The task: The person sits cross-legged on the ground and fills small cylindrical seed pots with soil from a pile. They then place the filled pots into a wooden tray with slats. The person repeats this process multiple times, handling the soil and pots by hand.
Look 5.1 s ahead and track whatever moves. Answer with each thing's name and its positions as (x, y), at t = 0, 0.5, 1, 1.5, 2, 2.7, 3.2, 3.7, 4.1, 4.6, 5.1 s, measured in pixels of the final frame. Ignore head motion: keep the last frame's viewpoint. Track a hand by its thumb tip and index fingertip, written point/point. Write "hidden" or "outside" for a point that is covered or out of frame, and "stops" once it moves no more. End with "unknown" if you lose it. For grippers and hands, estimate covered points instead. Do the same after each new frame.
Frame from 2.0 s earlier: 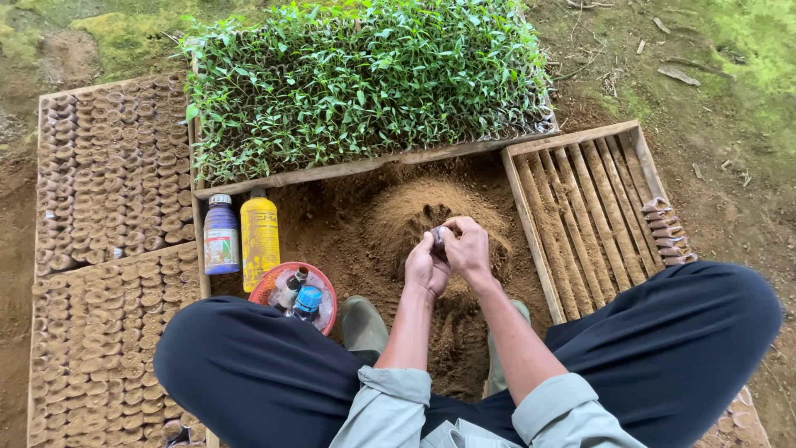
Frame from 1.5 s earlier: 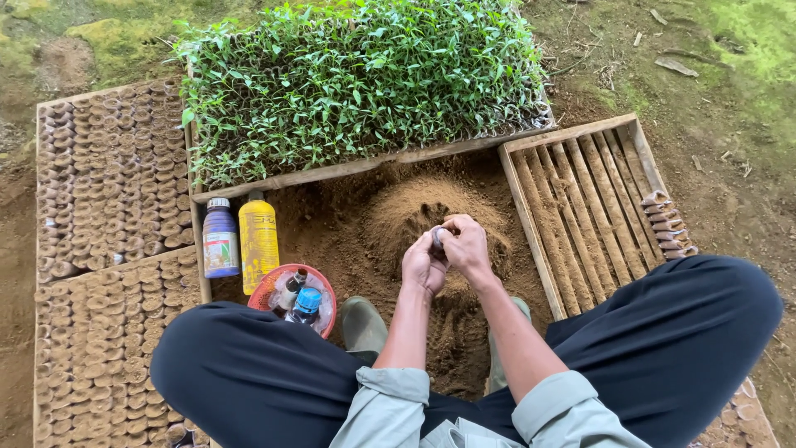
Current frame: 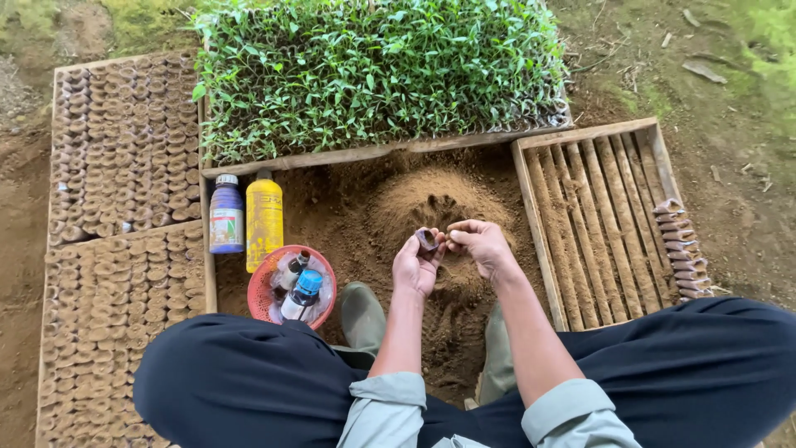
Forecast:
small soil-filled plastic seed pot: (427, 240) (435, 238) (437, 235) (443, 240) (443, 241) (429, 242) (432, 239) (435, 241) (436, 243) (430, 243) (428, 243)
left hand: (411, 235)/(422, 229) (423, 232)/(430, 228) (421, 231)/(432, 228) (425, 233)/(435, 234) (427, 231)/(442, 228) (411, 234)/(425, 229) (412, 233)/(426, 226) (417, 234)/(430, 228) (418, 234)/(432, 229) (410, 239)/(426, 234) (410, 238)/(424, 236)
right hand: (454, 234)/(452, 227) (449, 239)/(434, 228) (455, 237)/(450, 235) (446, 251)/(446, 248) (450, 228)/(454, 215) (439, 287)/(444, 270) (455, 232)/(455, 227) (444, 241)/(430, 232) (440, 241)/(445, 227) (440, 270)/(441, 257) (448, 260)/(448, 252)

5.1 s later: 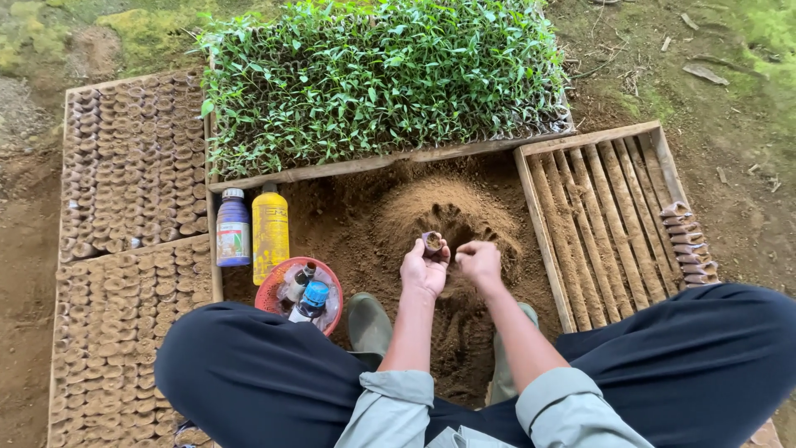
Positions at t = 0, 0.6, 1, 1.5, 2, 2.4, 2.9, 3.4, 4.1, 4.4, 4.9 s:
small soil-filled plastic seed pot: (433, 244) (435, 242) (438, 243) (450, 246) (458, 240) (460, 240) (448, 239) (447, 242) (452, 240) (455, 240) (478, 248)
left hand: (415, 240)/(428, 237) (420, 238)/(431, 234) (425, 237)/(436, 232) (439, 241)/(448, 235) (446, 236)/(454, 229) (443, 233)/(455, 227) (431, 234)/(444, 228) (428, 236)/(441, 231) (435, 234)/(448, 229) (436, 233)/(448, 231) (468, 232)/(478, 233)
right hand: (453, 260)/(453, 252) (441, 236)/(431, 229) (445, 238)/(451, 222) (454, 241)/(465, 224) (459, 251)/(457, 249) (473, 245)/(469, 242) (453, 289)/(451, 275) (469, 246)/(469, 240) (451, 238)/(456, 228) (466, 237)/(471, 228) (486, 239)/(484, 237)

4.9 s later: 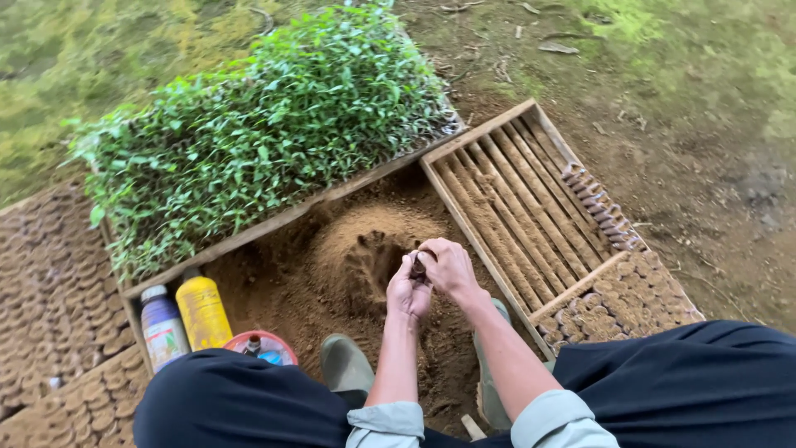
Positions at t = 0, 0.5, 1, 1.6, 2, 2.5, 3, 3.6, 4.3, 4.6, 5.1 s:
small soil-filled plastic seed pot: (419, 264) (463, 255) (559, 177) (549, 176) (552, 176) (554, 169) stops
left hand: (403, 254)/(414, 251) (460, 238)/(466, 243) (530, 185)/(525, 180) (553, 172)/(552, 154) (553, 178)/(555, 159) (513, 187)/(513, 178) (397, 251)/(404, 270) (383, 289)/(371, 285) (325, 305)/(324, 299) (282, 332)/(281, 324) (237, 376)/(232, 369)
right hand: (421, 256)/(419, 253) (477, 241)/(473, 237) (574, 164)/(570, 161) (564, 163)/(559, 164) (563, 165)/(562, 165) (541, 175)/(544, 174) (422, 250)/(415, 245) (380, 268)/(391, 271) (337, 277)/(341, 275) (321, 303)/(321, 305) (314, 312)/(312, 314)

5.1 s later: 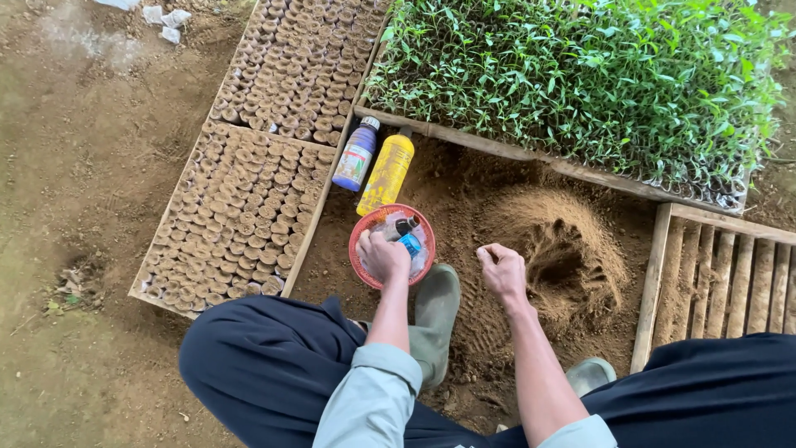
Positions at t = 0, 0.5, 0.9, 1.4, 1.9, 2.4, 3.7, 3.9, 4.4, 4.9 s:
small clear plastic seed pot: hidden hidden hidden hidden hidden (438, 235) (484, 254) (491, 257) (514, 261) (522, 260)
left hand: (387, 245)/(386, 237) (384, 245)/(385, 233) (383, 244)/(382, 229) (383, 238)/(385, 227) (374, 236)/(373, 228) (435, 240)/(429, 232) (477, 242)/(480, 244) (483, 244)/(485, 247) (492, 244)/(500, 254) (509, 252)/(512, 258)
right hand: (481, 253)/(477, 253) (481, 253)/(477, 255) (486, 254)/(481, 255) (484, 256)/(479, 257) (486, 258)/(481, 258) (477, 246)/(472, 248) (490, 261)/(491, 246) (496, 256)/(496, 245) (518, 256)/(516, 247) (519, 262)/(525, 250)

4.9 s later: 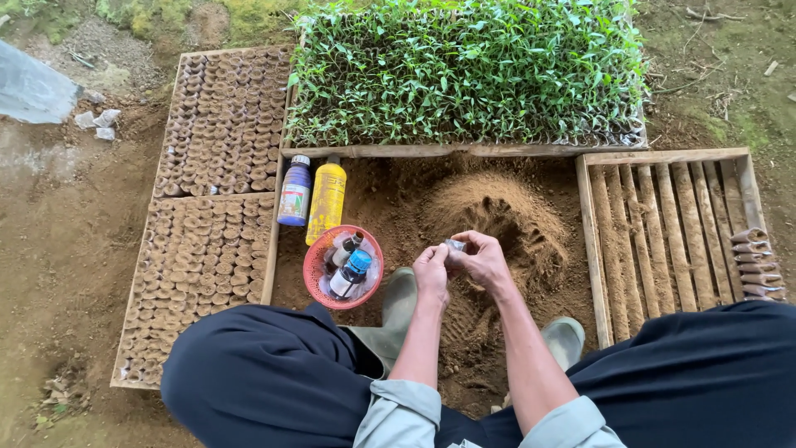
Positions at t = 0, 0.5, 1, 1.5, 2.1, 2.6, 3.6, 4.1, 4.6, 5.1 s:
small clear plastic seed pot: (453, 249) (455, 257) (470, 258) (469, 259) (455, 260) (454, 255) (455, 253) (458, 256) (463, 257) (475, 258)
left hand: (443, 245)/(446, 249) (444, 245)/(448, 252) (459, 244)/(464, 251) (460, 242)/(467, 248) (439, 246)/(451, 249) (438, 242)/(448, 244) (441, 238)/(450, 241) (445, 238)/(454, 240) (453, 241)/(461, 243) (465, 250)/(472, 255)
right hand: (445, 251)/(449, 238) (457, 255)/(450, 244) (473, 255)/(470, 244) (469, 255)/(471, 245) (471, 274)/(480, 263) (490, 253)/(492, 249) (474, 248)/(469, 241) (474, 250)/(464, 238) (468, 266)/(467, 257) (481, 261)/(483, 262)

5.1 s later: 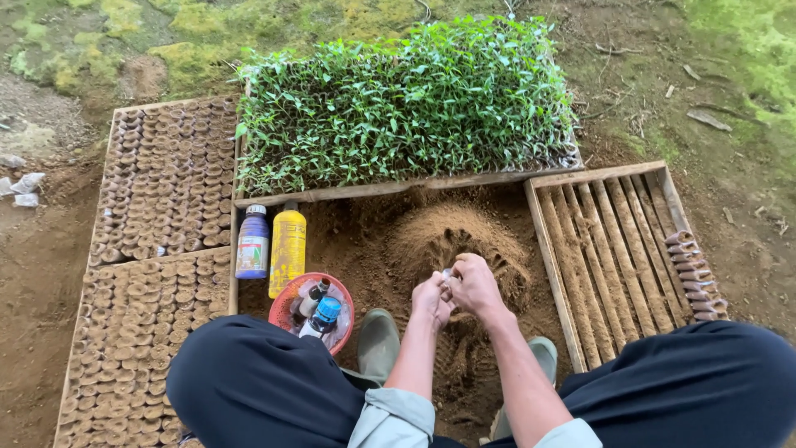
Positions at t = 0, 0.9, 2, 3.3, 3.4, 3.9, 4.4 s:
left hand: (434, 273)/(442, 276) (416, 267)/(421, 267) (421, 262)/(431, 258) (433, 261)/(445, 258) (435, 263)/(449, 265) (432, 264)/(444, 261) (432, 258)/(445, 255)
right hand: (452, 282)/(454, 282) (448, 287)/(450, 278) (451, 260)/(447, 254) (450, 273)/(453, 272) (455, 271)/(459, 272) (475, 257)/(477, 254) (460, 307)/(458, 293)

